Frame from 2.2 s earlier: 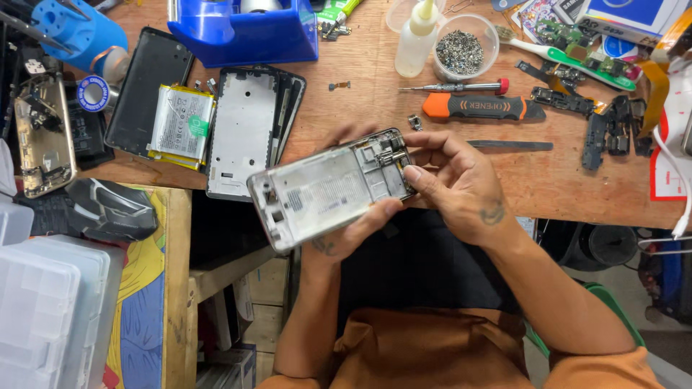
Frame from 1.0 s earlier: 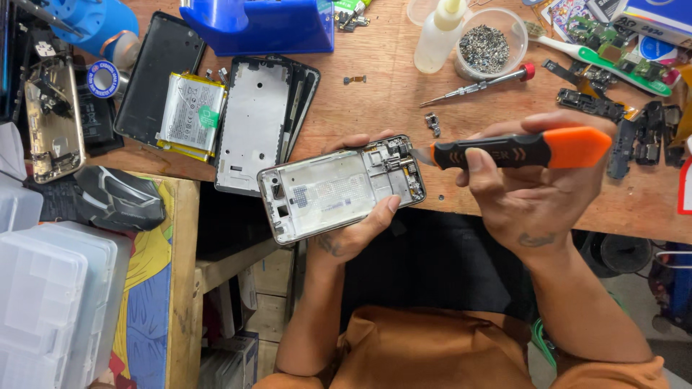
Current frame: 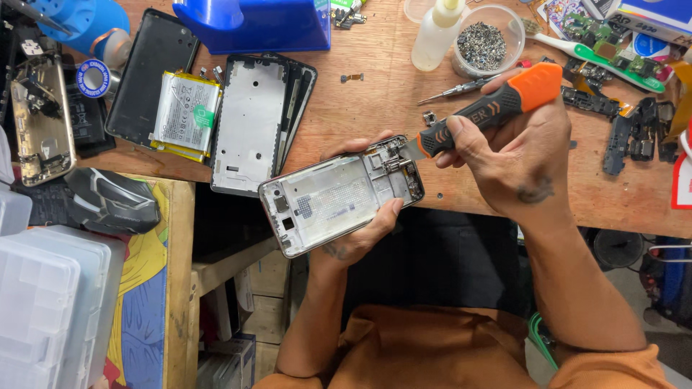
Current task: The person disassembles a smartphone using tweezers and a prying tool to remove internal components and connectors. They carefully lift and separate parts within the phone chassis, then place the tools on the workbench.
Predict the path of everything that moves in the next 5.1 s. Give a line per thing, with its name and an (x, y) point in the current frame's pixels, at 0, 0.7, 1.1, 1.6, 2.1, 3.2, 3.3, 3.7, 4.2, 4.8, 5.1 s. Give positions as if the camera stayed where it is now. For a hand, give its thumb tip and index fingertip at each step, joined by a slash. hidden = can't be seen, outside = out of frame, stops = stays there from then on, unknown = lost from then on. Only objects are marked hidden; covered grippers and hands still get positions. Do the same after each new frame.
open silver smartphone chassis: (342, 196) (342, 195) (342, 195) (341, 193) (341, 191) (343, 191) (342, 190) (343, 182) (338, 181) (338, 189) (338, 196)
orange and black prying tool: (484, 113) (489, 118) (484, 111) (478, 108) (511, 100) (448, 129) (449, 116) (444, 80) (446, 86) (472, 203) (435, 242)
left hand: (398, 202)/(363, 142) (400, 199)/(368, 139) (397, 201)/(368, 140) (395, 202)/(366, 140) (393, 199)/(367, 134) (391, 200)/(369, 138) (389, 201)/(369, 138) (383, 209)/(373, 138) (379, 207)/(367, 141) (387, 203)/(367, 145) (391, 201)/(366, 146)
right hand: (459, 118)/(491, 87) (432, 135)/(448, 113) (421, 138)/(438, 116) (428, 138)/(441, 114) (426, 149)/(436, 121) (410, 162)/(416, 145) (413, 164)/(416, 147) (417, 168)/(411, 135) (419, 164)/(420, 137) (409, 193)/(418, 180) (407, 201)/(410, 189)

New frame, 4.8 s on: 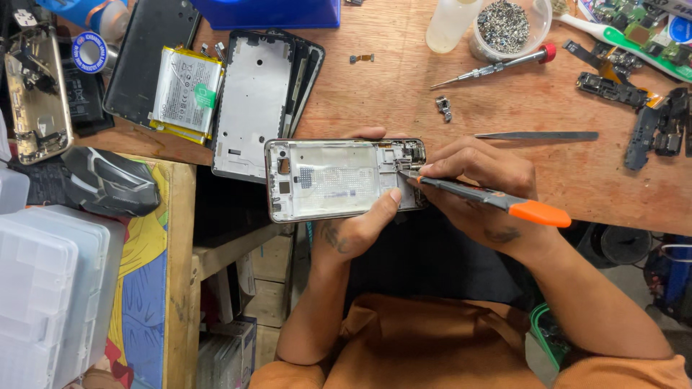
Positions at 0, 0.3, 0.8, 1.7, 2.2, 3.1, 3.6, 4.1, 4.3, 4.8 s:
open silver smartphone chassis: (345, 179) (345, 186) (342, 190) (348, 194) (348, 195) (344, 187) stops
orange and black prying tool: (487, 198) (446, 236) (471, 233) (487, 198) (473, 210) (484, 208) (464, 222) (454, 229) (444, 227) (444, 229)
left hand: (396, 195)/(377, 133) (399, 193)/(375, 134) (393, 200)/(372, 140) (394, 200)/(381, 145) (391, 199)/(377, 140) (390, 193)/(373, 138) (389, 194)/(370, 138) (388, 194)/(371, 141) (388, 193)/(373, 145) (387, 192)/(374, 147)
right hand: (419, 185)/(430, 172) (416, 193)/(422, 181) (415, 204)/(419, 188) (416, 189)/(423, 175) (411, 180)/(415, 166) (414, 189)/(417, 169) (409, 200)/(409, 168) (419, 203)/(408, 179) (409, 197)/(410, 181) (406, 194)/(415, 178)

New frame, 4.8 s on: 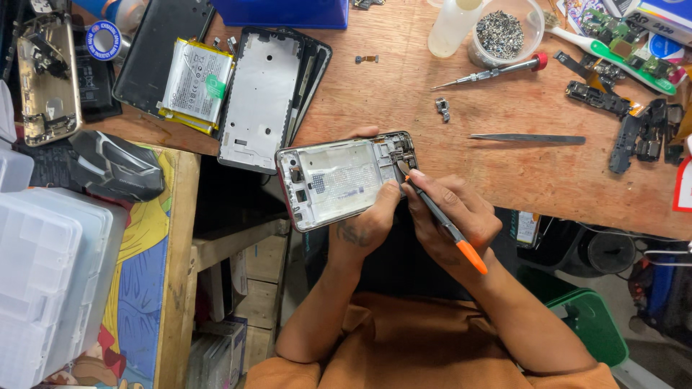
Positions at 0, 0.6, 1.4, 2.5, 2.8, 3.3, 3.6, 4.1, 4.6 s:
open silver smartphone chassis: (348, 180) (347, 178) (343, 181) (344, 179) (346, 177) (346, 173) (345, 173) (352, 174) (417, 170)
orange and black prying tool: (443, 220) (441, 218) (494, 201) (533, 104) (537, 108) (519, 106) stops
metal tweezers: (528, 138) (528, 138) (528, 138) (528, 138) (528, 138) (529, 141) (529, 137) (485, 193) (485, 193)
left hand: (389, 184)/(378, 140) (388, 180)/(375, 134) (384, 188)/(369, 133) (385, 191)/(374, 130) (384, 191)/(377, 130) (379, 189)/(376, 126) (381, 189)/(376, 127) (405, 172)/(374, 121) (403, 182)/(333, 126)
right hand: (408, 187)/(417, 170) (407, 183)/(419, 168) (437, 196)/(447, 176) (565, 119)/(573, 105) (576, 126)/(568, 101) (546, 133)/(555, 105) (531, 151)/(538, 132) (452, 179)/(461, 129) (454, 214)/(476, 129)

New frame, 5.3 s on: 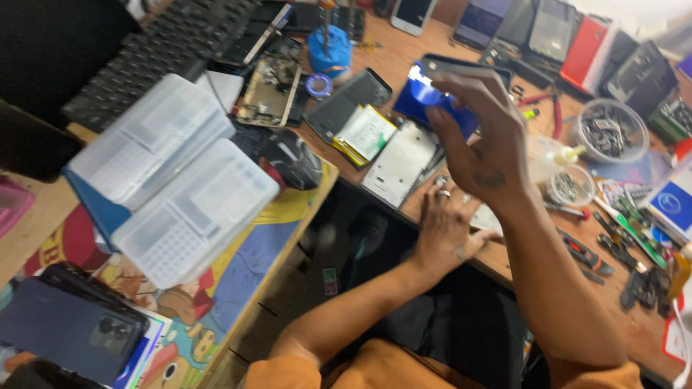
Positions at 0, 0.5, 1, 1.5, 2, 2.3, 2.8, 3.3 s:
open silver smartphone chassis: (474, 213) (505, 231) (485, 194) (405, 168) (401, 167) (396, 165) stops
dark precision screwdriver: (328, 22) (369, 19) outside (483, 139) (445, 139) (520, 143) (498, 140) (489, 142)
left hand: (499, 237)/(488, 190) (527, 259)/(516, 218) (505, 223)/(483, 167) (451, 202)/(406, 137) (458, 193)/(418, 135) (450, 196)/(411, 135) stops
right hand: (436, 114)/(441, 83) (373, 10)/outside (491, 6)/outside (479, 117)/(495, 95) (436, 141)/(452, 99) (488, 147)/(544, 95) (472, 148)/(509, 103) (469, 148)/(501, 105)

